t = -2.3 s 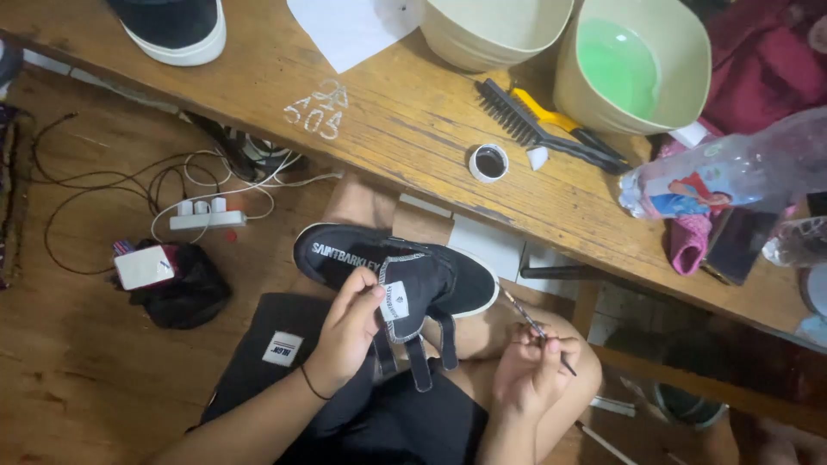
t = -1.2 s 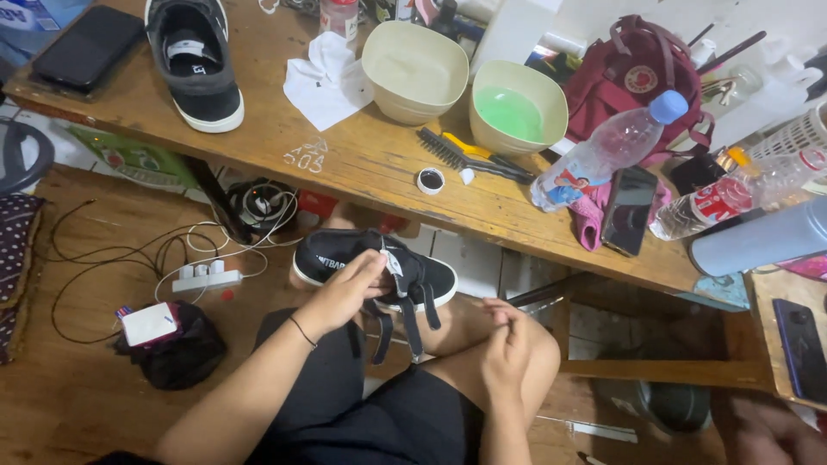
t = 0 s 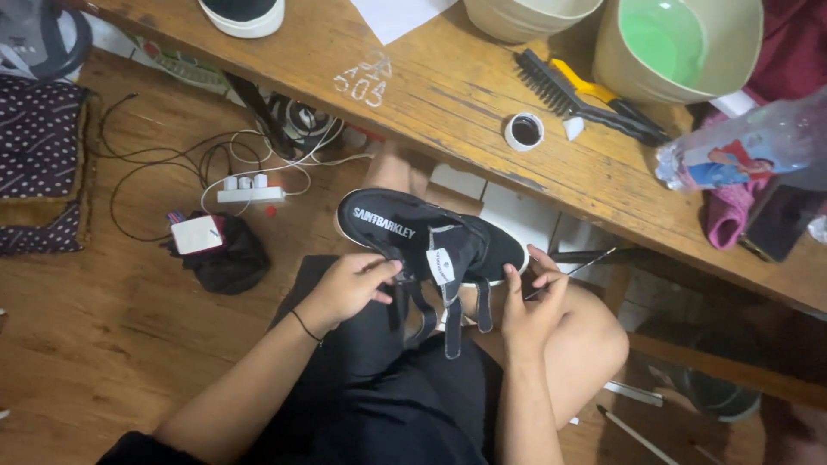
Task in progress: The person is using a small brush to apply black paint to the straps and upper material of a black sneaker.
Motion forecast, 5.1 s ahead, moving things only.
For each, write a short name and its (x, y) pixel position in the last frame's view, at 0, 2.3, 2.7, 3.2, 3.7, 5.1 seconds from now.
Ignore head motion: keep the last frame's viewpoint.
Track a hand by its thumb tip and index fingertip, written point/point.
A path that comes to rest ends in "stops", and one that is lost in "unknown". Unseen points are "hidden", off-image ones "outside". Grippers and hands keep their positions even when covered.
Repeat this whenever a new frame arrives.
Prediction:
black sneaker with velcro straps: (433, 240) outside (560, 381) (451, 354) (403, 332) (287, 313)
thin paintbrush: (563, 278) outside outside outside (536, 445) hidden
right hand: (510, 266)/(537, 285) outside outside outside outside/(499, 450) outside

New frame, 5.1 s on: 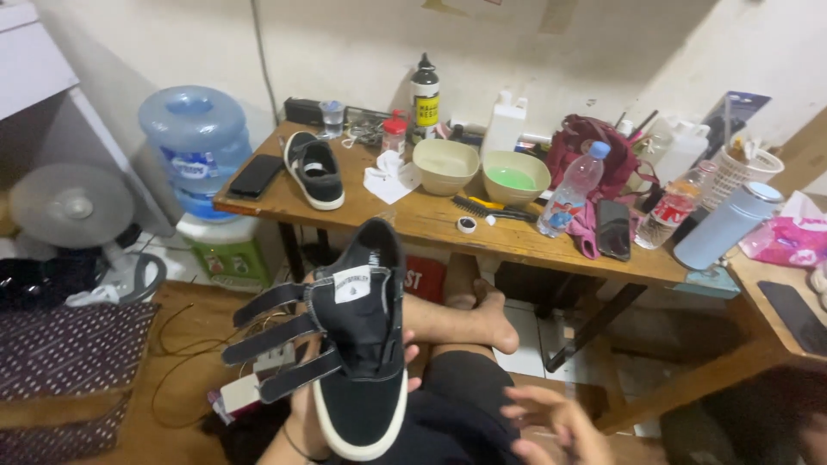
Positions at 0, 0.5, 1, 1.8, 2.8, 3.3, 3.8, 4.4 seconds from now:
black sneaker with velcro straps: (362, 336) (283, 376) (321, 346) (403, 346) (417, 322) (425, 330) (421, 332) (420, 316)
thin paintbrush: hidden hidden (682, 421) (495, 332) (475, 346) stops
left hand: (354, 315)/(362, 322) (312, 344)/(317, 346) (348, 326)/(351, 325) (381, 339)/(380, 331) (414, 322)/(411, 317) (409, 327)/(405, 322) (369, 337)/(370, 330) (442, 280)/(411, 266)

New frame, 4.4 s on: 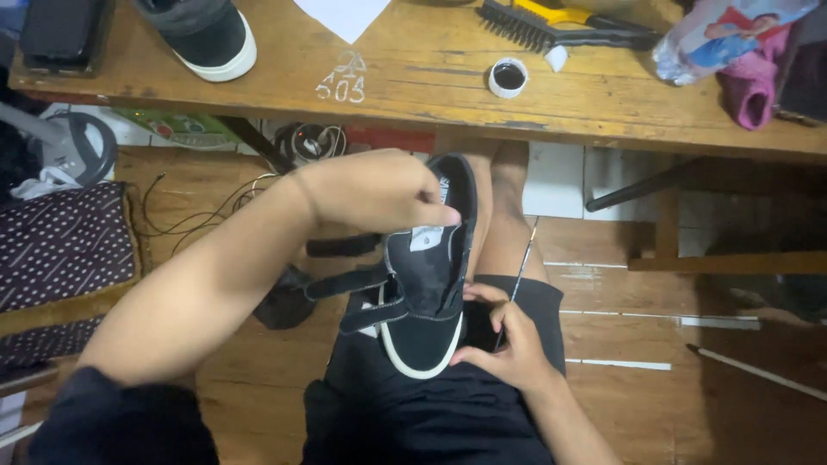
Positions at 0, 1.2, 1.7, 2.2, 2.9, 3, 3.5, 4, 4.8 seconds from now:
black sneaker with velcro straps: (426, 269) (444, 275) (448, 279) (446, 278) (451, 276) stops
thin paintbrush: (517, 284) (544, 298) (542, 302) (545, 298) (704, 82) (680, 36) (628, 56) (617, 55) (615, 48)
left hand: (461, 219)/(398, 210) (464, 226)/(469, 248) (468, 246)/(452, 253) (476, 258)/(488, 295) (484, 256)/(486, 289) (485, 258)/(484, 288) (471, 272)/(456, 281) (471, 250)/(456, 266) (471, 246)/(462, 268)
right hand: (454, 362)/(502, 332) (491, 395)/(522, 343) (489, 397)/(522, 345) (492, 400)/(523, 342) outside/(733, 109) (753, 44)/(690, 45) (602, 49)/(625, 47) (591, 53)/(613, 51) (588, 45)/(613, 45)

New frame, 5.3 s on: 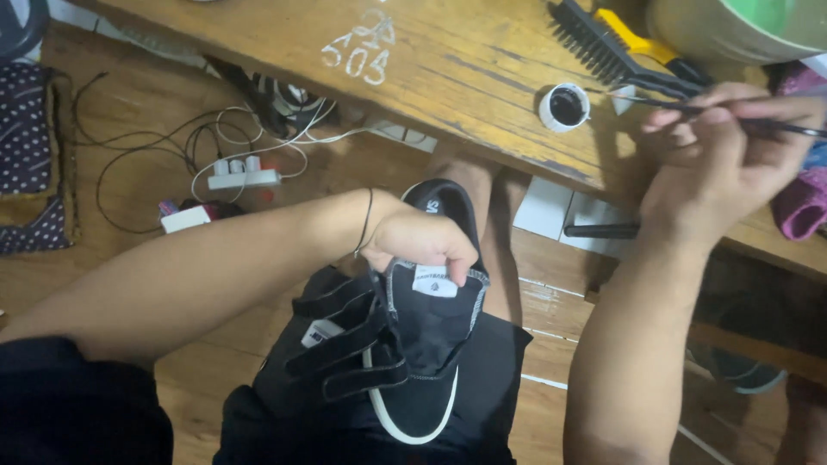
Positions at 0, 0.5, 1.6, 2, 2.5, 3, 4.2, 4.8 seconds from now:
thin paintbrush: (713, 114) (616, 322) (562, 330) (560, 337) (556, 336) (555, 343) (558, 348) (558, 357)
right hand: (707, 110)/(743, 112) (620, 326)/(641, 319) (548, 334)/(570, 337) (549, 337)/(572, 341) (544, 339)/(568, 342) (539, 341)/(557, 346) (546, 351)/(558, 358) (542, 359)/(556, 361)

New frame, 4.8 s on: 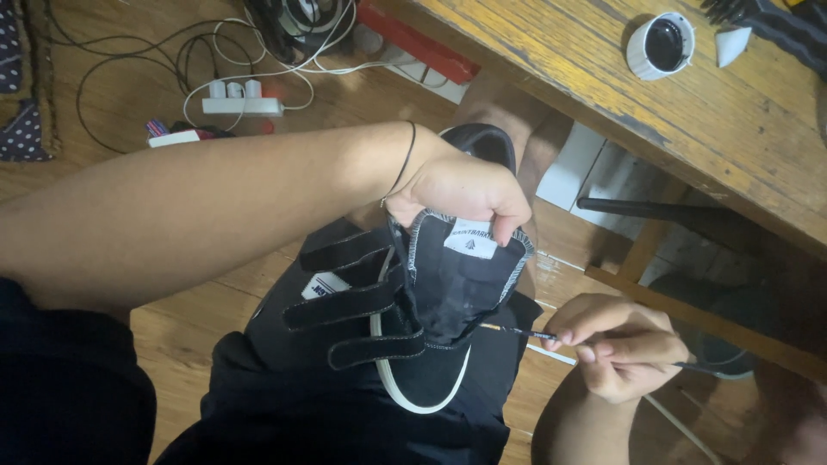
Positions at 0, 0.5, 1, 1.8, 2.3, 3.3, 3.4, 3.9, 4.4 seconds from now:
thin paintbrush: (600, 347) (601, 331) (601, 335) (821, 97) (820, 146) (605, 316) (612, 320) (609, 324) (614, 330)
right hand: (579, 346)/(597, 352) (585, 332)/(614, 333) (589, 337)/(616, 334) outside outside (595, 316)/(619, 314) (601, 318)/(628, 316) (599, 323)/(623, 324) (602, 330)/(622, 331)

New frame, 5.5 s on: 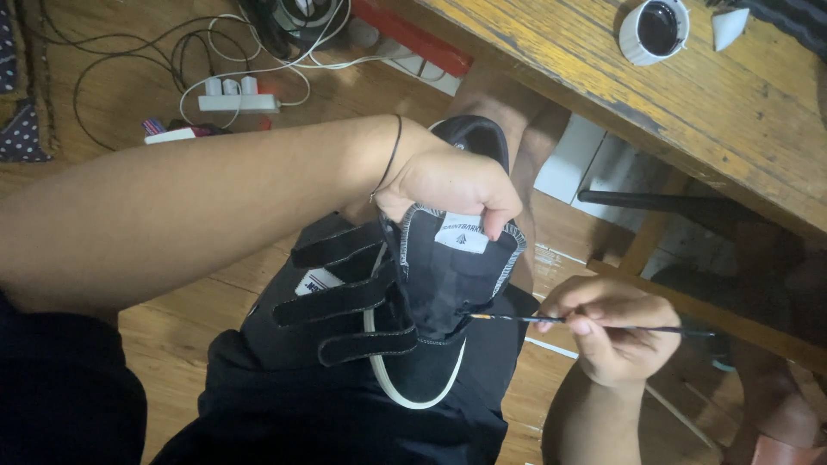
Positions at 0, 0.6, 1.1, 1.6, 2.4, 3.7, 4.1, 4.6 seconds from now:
thin paintbrush: (592, 323) (601, 323) (602, 335) (616, 342) (605, 349) (620, 318) (620, 314) (615, 301)
right hand: (577, 322)/(595, 320) (585, 322)/(605, 321) (584, 328)/(599, 333) (574, 337)/(596, 334) (565, 346)/(578, 343) (589, 319)/(612, 311) (592, 316)/(606, 310) (593, 302)/(612, 294)

